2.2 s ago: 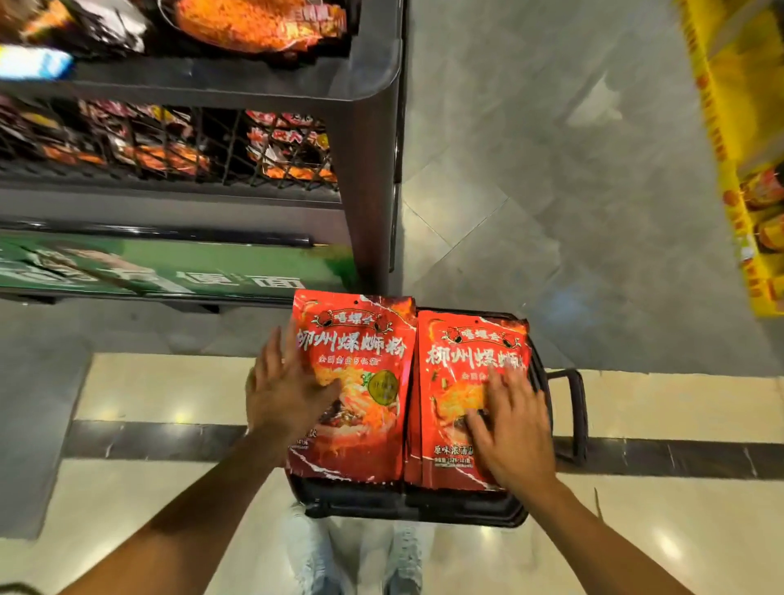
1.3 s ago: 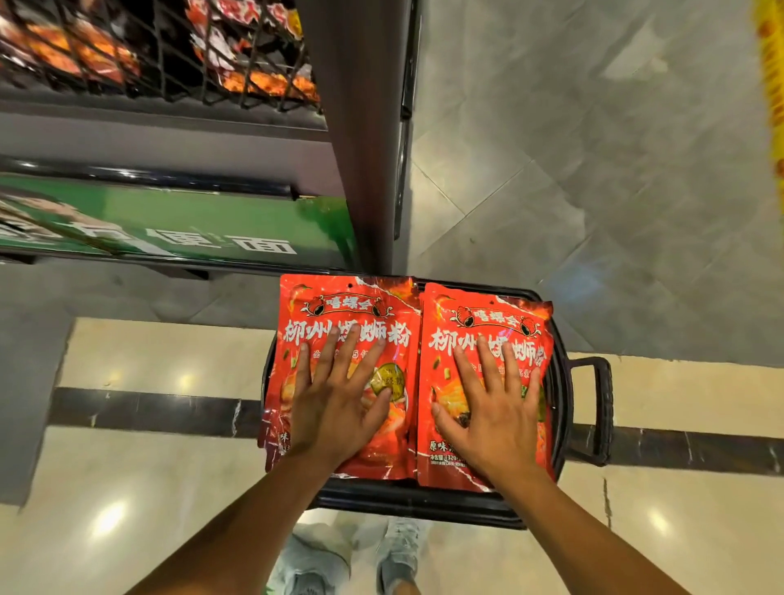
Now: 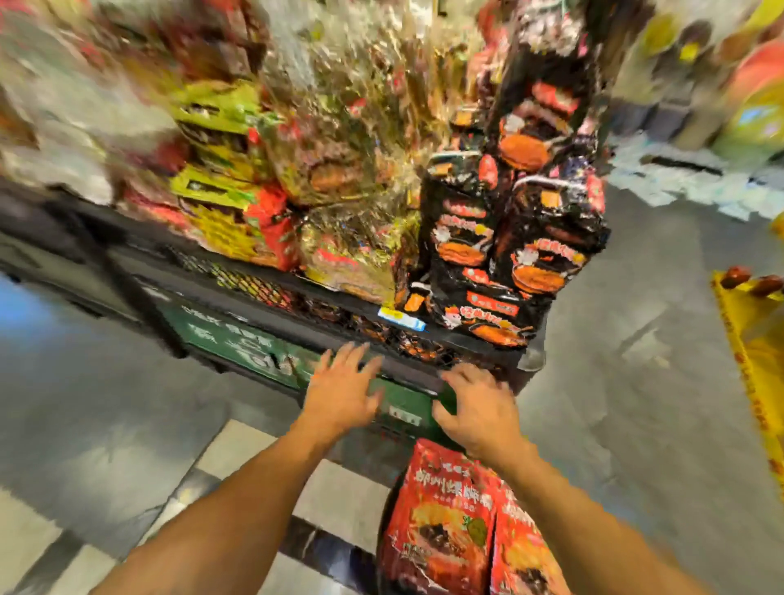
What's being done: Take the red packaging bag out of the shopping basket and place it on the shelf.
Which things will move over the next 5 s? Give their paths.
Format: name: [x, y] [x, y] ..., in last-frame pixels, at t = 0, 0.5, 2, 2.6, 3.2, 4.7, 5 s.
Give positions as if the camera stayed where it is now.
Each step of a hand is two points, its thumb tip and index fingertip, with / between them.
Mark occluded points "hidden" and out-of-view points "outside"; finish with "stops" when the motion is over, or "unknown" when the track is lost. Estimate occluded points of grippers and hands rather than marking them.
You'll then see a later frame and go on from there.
left hand: [383, 387]/[380, 352] outside outside outside outside outside outside
right hand: [434, 403]/[441, 376] outside outside outside outside outside outside

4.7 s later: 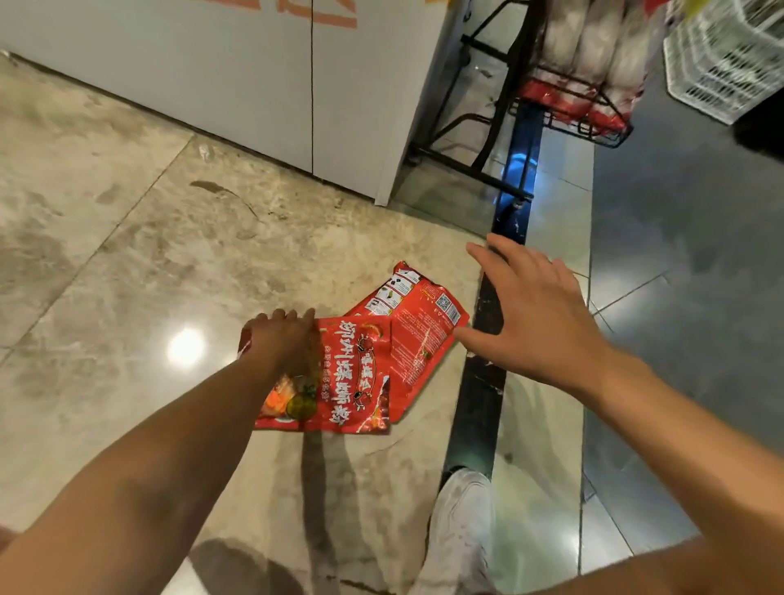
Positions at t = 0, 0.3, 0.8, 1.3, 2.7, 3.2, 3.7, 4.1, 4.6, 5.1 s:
red noodle bag: [323, 374] [302, 398] [270, 368] [240, 308] hidden hidden hidden hidden hidden hidden
red noodle bag: [414, 329] [414, 329] [403, 340] [376, 282] hidden hidden hidden hidden hidden hidden
left hand: [314, 365]/[306, 310] [291, 399]/[279, 381] [263, 376]/[263, 364] [227, 320]/[222, 307] unknown
right hand: [447, 329]/[474, 241] [441, 361]/[445, 279] [424, 366]/[393, 313] [401, 303]/[388, 287] unknown

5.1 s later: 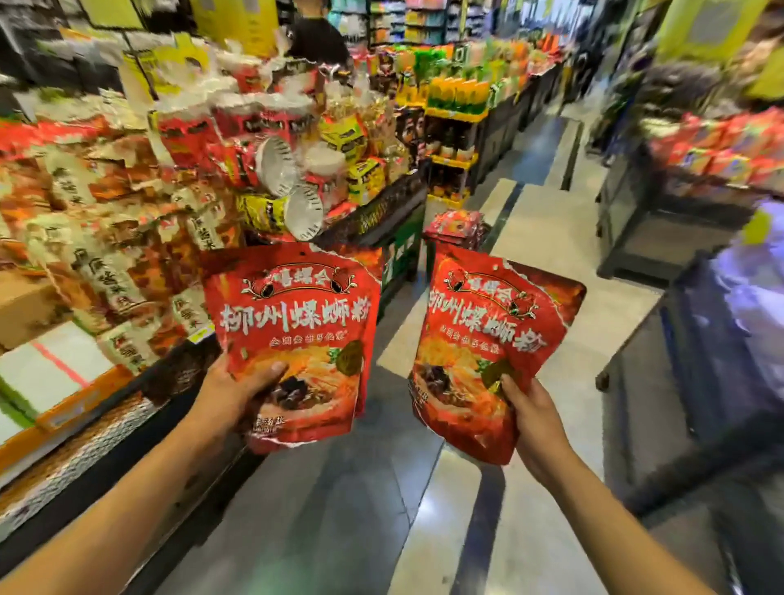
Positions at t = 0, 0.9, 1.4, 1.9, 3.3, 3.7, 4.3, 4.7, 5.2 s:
red noodle bag: [298, 343] [479, 192] [480, 150] [499, 130] [463, 136] [457, 183] [457, 214] stops
red noodle bag: [488, 351] [583, 225] [565, 176] [569, 155] [480, 153] [467, 193] [465, 211] stops
left hand: [289, 363]/[277, 341] [476, 197]/[459, 203] [476, 158]/[468, 155] [498, 135]/[486, 138] [468, 135]/[455, 147] [460, 183]/[454, 187] [458, 212]/[453, 220] [459, 213]/[449, 211] [465, 221]/[454, 220]
right hand: [503, 371]/[497, 358] [586, 227]/[586, 234] [562, 173]/[565, 189] [574, 155]/[573, 158] [485, 147]/[483, 151] [470, 187]/[468, 191] [468, 206]/[460, 204] [465, 209]/[456, 209] [471, 219]/[462, 216]

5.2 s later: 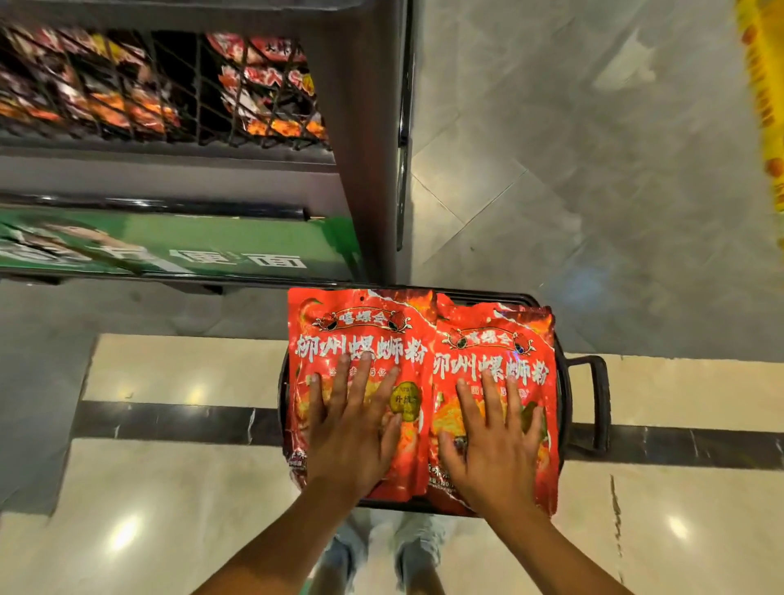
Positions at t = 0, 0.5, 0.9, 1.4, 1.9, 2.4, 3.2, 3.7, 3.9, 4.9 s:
red noodle bag: [359, 390] [359, 390] [359, 390] [359, 390] [350, 394] [231, 482] hidden hidden hidden hidden
red noodle bag: [492, 402] [492, 402] [492, 402] [492, 402] [492, 407] [498, 477] hidden hidden hidden hidden
black shopping basket: [424, 405] [424, 405] [424, 405] [424, 406] [424, 408] [412, 420] [98, 474] outside outside outside
left hand: [399, 416]/[386, 366] [398, 406]/[387, 357] [346, 385]/[319, 334] [277, 360]/[272, 343] [270, 361]/[279, 348] [143, 403]/[186, 377] unknown
right hand: [441, 433]/[464, 380] [442, 423]/[464, 370] [485, 408]/[523, 359] [558, 373]/[575, 360] [567, 376]/[565, 373] [601, 422]/[595, 361] unknown

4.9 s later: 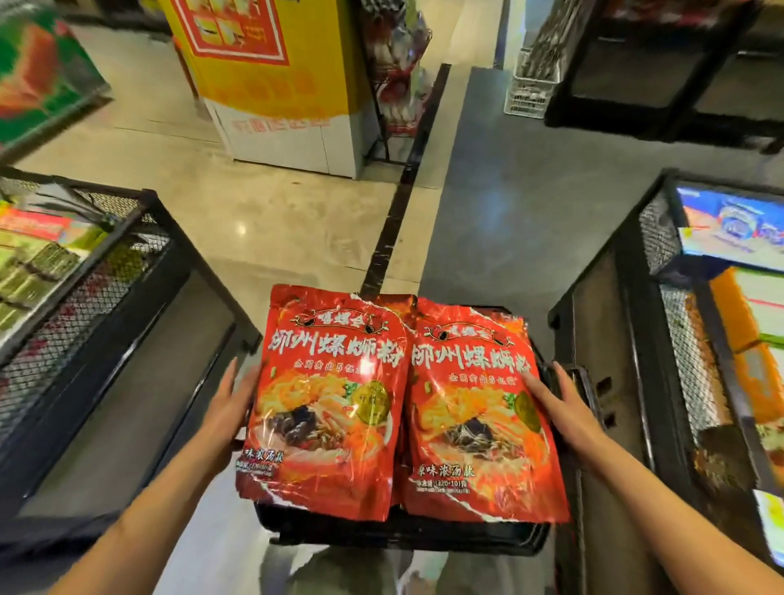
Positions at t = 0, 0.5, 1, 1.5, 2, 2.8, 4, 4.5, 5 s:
red noodle bag: [325, 401] [373, 205] [423, 113] [497, 73] [577, 97] [606, 168] [621, 167] [624, 161] [689, 104]
red noodle bag: [480, 410] [477, 187] [502, 104] [553, 79] [606, 121] [613, 194] [618, 204] [621, 195] [683, 139]
black shopping basket: [404, 432] [425, 256] [453, 174] [503, 144] [557, 170] [573, 230] [572, 240] stops
left hand: [257, 359]/[237, 355] [333, 167]/[318, 187] [395, 84]/[385, 105] [487, 47]/[481, 62] [578, 81]/[568, 94] [612, 161]/[610, 165] [621, 158]/[611, 169] [621, 157]/[619, 164] [676, 108]/[678, 110]
right hand: [523, 377]/[549, 357] [504, 185]/[526, 194] [527, 106]/[545, 127] [579, 92]/[598, 119] [626, 136]/[639, 163] [628, 205]/[631, 236] [624, 201]/[616, 220] [620, 194]/[622, 208] [680, 141]/[692, 150]

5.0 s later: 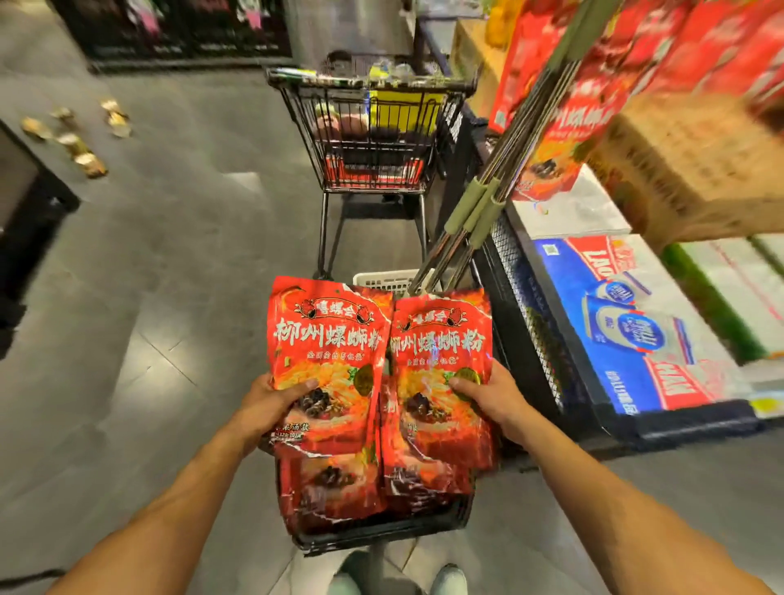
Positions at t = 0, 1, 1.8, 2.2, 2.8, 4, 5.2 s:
red noodle bag: [328, 366] outside outside outside outside [601, 38] [655, 37]
red noodle bag: [441, 380] outside outside outside [781, 102] [585, 170] [604, 160]
left hand: [318, 386]/[309, 380] [714, 26]/[641, 4] outside outside outside [641, 79]/[565, 80] [702, 71]/[607, 71]
right hand: [448, 385]/[457, 364] outside outside outside outside [614, 183]/[604, 173] [642, 172]/[635, 153]

